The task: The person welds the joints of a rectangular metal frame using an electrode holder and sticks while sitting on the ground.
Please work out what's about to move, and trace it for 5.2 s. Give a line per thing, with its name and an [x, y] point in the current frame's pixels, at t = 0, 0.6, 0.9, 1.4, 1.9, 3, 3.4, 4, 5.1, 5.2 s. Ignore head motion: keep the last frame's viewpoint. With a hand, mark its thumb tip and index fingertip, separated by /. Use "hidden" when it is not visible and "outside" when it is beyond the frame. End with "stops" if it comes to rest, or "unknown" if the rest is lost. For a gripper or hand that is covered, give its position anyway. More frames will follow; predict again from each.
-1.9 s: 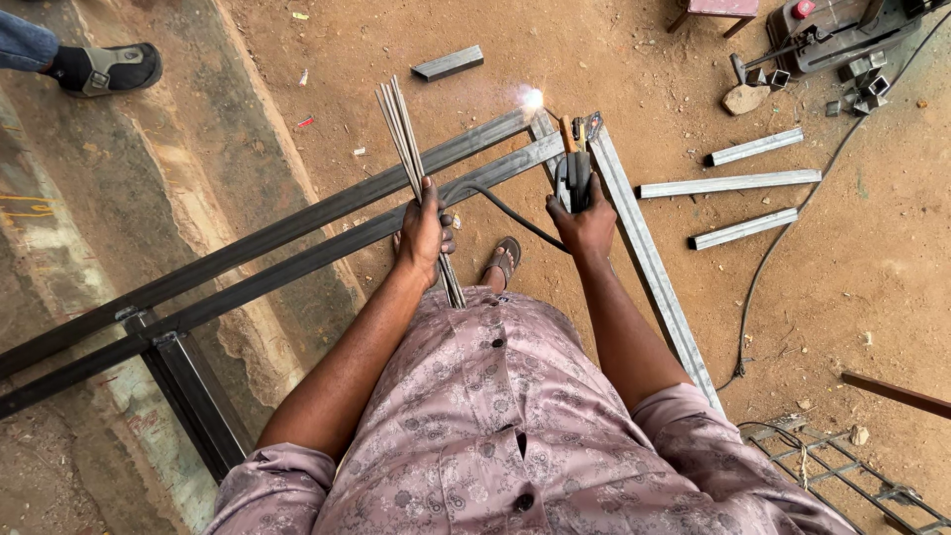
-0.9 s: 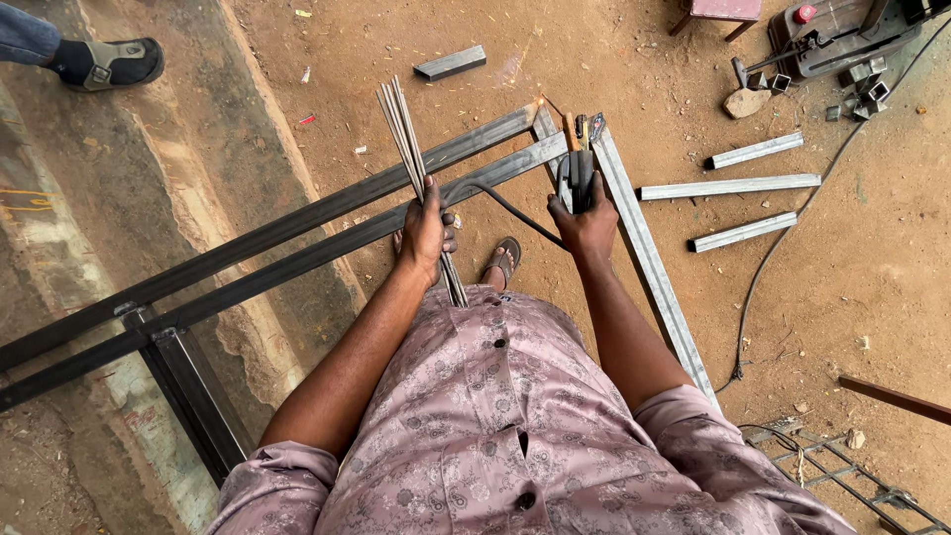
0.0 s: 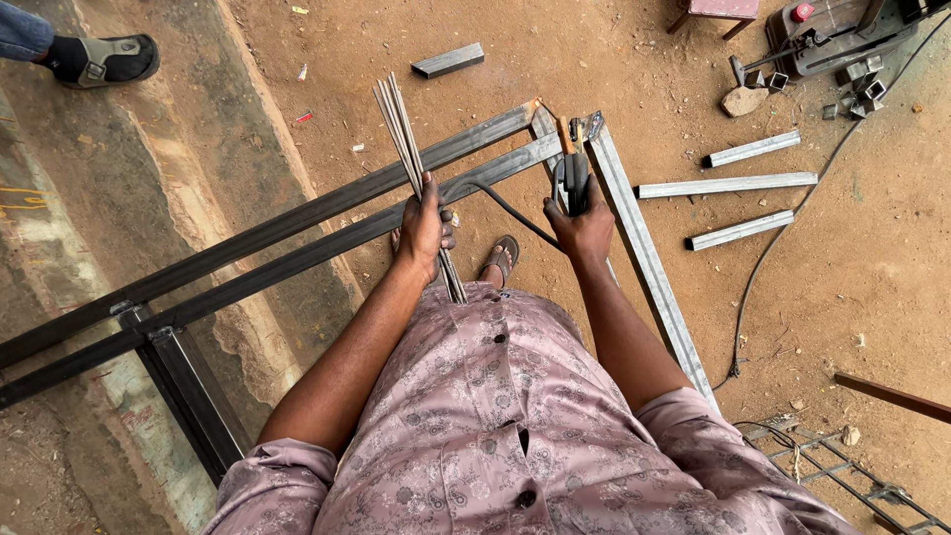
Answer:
bundle of welding rods: [419, 186] [420, 189] [429, 199] [441, 214] [411, 245] [436, 198] [429, 197] [421, 200] stops
black and orange electrode holder: [574, 168] [570, 176] [567, 180] [592, 215] [574, 225] [577, 181] stops
left hand: [424, 174]/[438, 204] [424, 175]/[439, 205] [436, 184]/[452, 211] [467, 207]/[462, 219] [439, 238]/[437, 250] [465, 191]/[459, 205] [458, 189]/[452, 205] [452, 192]/[440, 208] stops
right hand: [548, 208]/[594, 180] [544, 212]/[590, 186] [542, 216]/[588, 189] [554, 244]/[608, 232] [541, 257]/[594, 240] [551, 216]/[597, 192] [547, 218]/[595, 196] stops

